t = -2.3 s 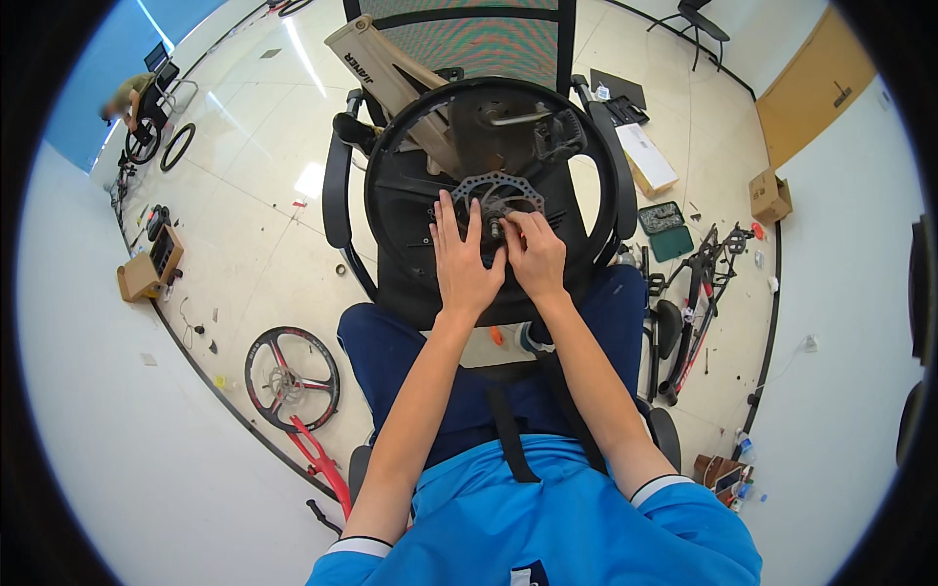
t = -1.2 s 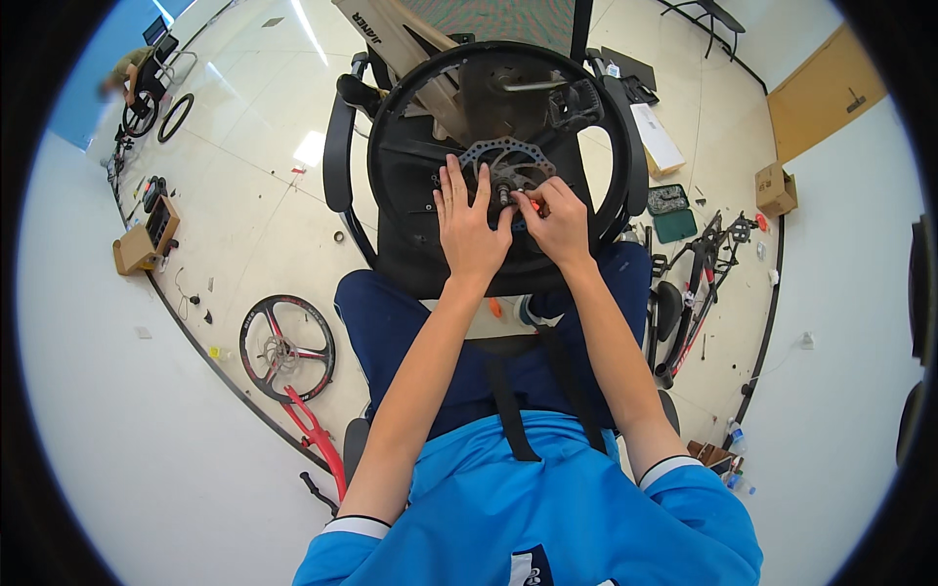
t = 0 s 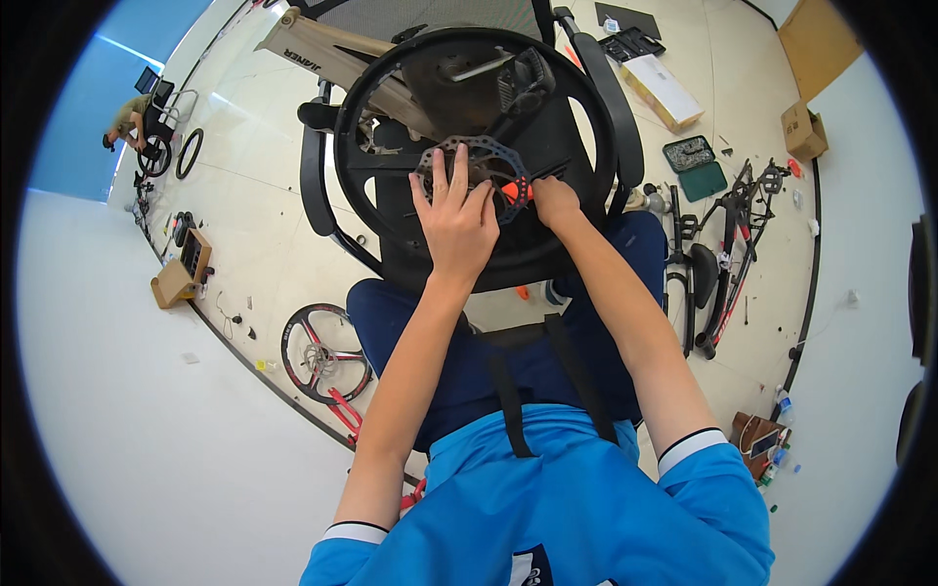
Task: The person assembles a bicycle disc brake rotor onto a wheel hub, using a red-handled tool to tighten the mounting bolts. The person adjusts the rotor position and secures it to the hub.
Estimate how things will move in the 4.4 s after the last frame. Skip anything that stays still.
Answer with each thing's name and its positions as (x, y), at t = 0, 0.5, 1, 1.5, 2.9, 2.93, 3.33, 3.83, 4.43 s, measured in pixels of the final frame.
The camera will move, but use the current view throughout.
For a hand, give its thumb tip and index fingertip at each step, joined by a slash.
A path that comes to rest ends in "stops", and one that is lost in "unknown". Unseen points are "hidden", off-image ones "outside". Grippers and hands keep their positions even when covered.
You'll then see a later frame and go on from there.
small rotor bolt: hidden (546, 184) (531, 165) (549, 161) (520, 160) stops
right hand: (542, 198)/(540, 196) (550, 189)/(553, 183) (529, 169)/(532, 165) (547, 166)/(552, 165) (523, 161)/(529, 158) (523, 161)/(529, 157) unknown

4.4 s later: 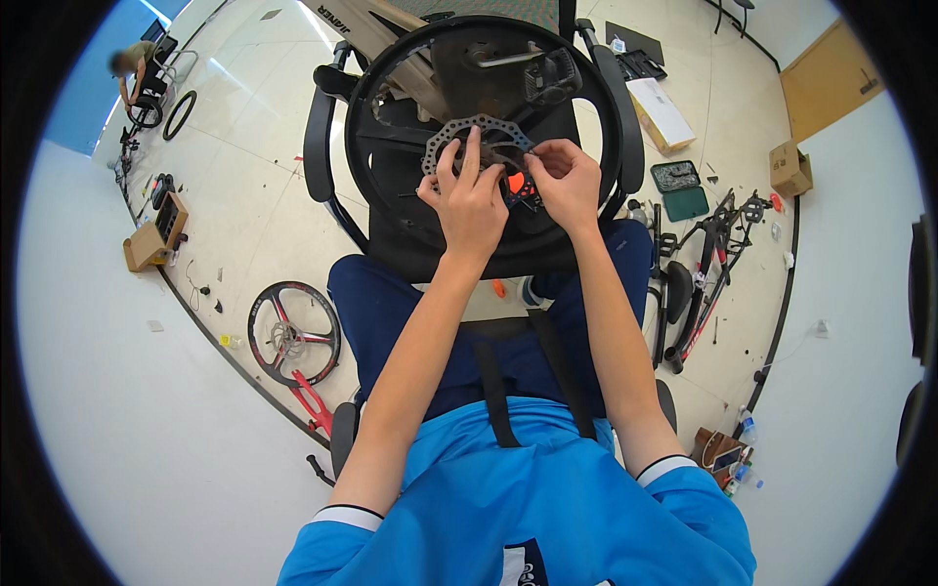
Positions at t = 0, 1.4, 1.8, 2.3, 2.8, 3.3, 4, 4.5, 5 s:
small rotor bolt: (526, 154) (527, 155) (529, 153) (526, 157) (560, 187) (540, 179) (512, 167) (492, 157) (493, 153)
left hand: (499, 178)/(496, 175) (497, 177)/(494, 172) (497, 177)/(491, 172) (495, 175)/(490, 170) (499, 180)/(495, 175) (492, 180)/(498, 175) (456, 158)/(444, 154) (459, 157)/(446, 157) (461, 157)/(448, 161)
right hand: (529, 156)/(534, 153) (528, 157)/(534, 153) (533, 158)/(538, 149) (530, 162)/(535, 155) (559, 190)/(562, 191) (540, 182)/(542, 180) (513, 170)/(516, 160) (498, 165)/(495, 152) (499, 160)/(499, 152)

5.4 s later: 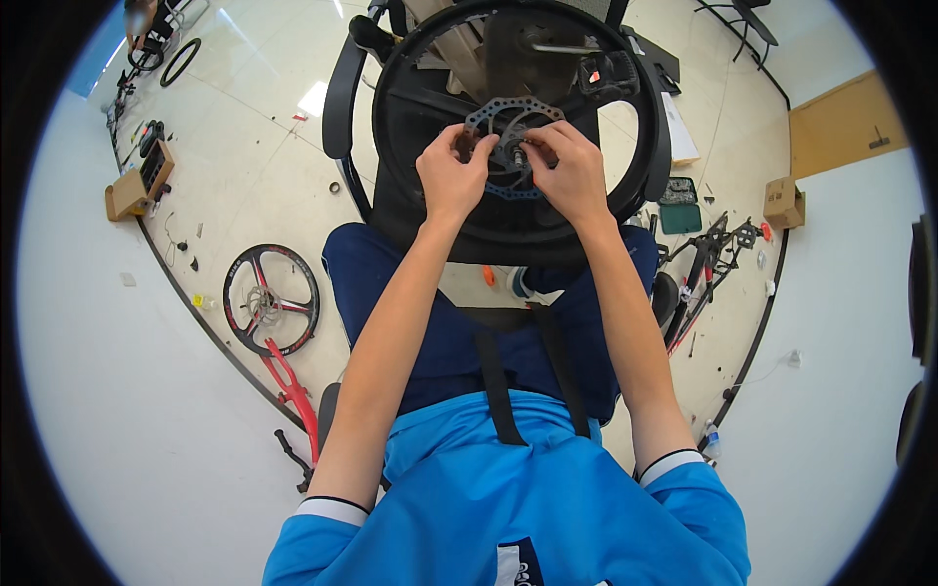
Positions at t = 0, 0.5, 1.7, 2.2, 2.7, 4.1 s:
thin metal hex key: hidden hidden hidden hidden (581, 193) (532, 178)
left hand: (493, 136)/(478, 138) (493, 136)/(477, 136) (528, 136)/(525, 129) (527, 147)/(517, 147) (522, 149)/(518, 143) (527, 164)/(528, 144)
right hand: (530, 147)/(530, 136) (528, 143)/(536, 140) (533, 149)/(534, 137) (537, 190)/(542, 186) (579, 211)/(582, 212) (543, 164)/(527, 169)

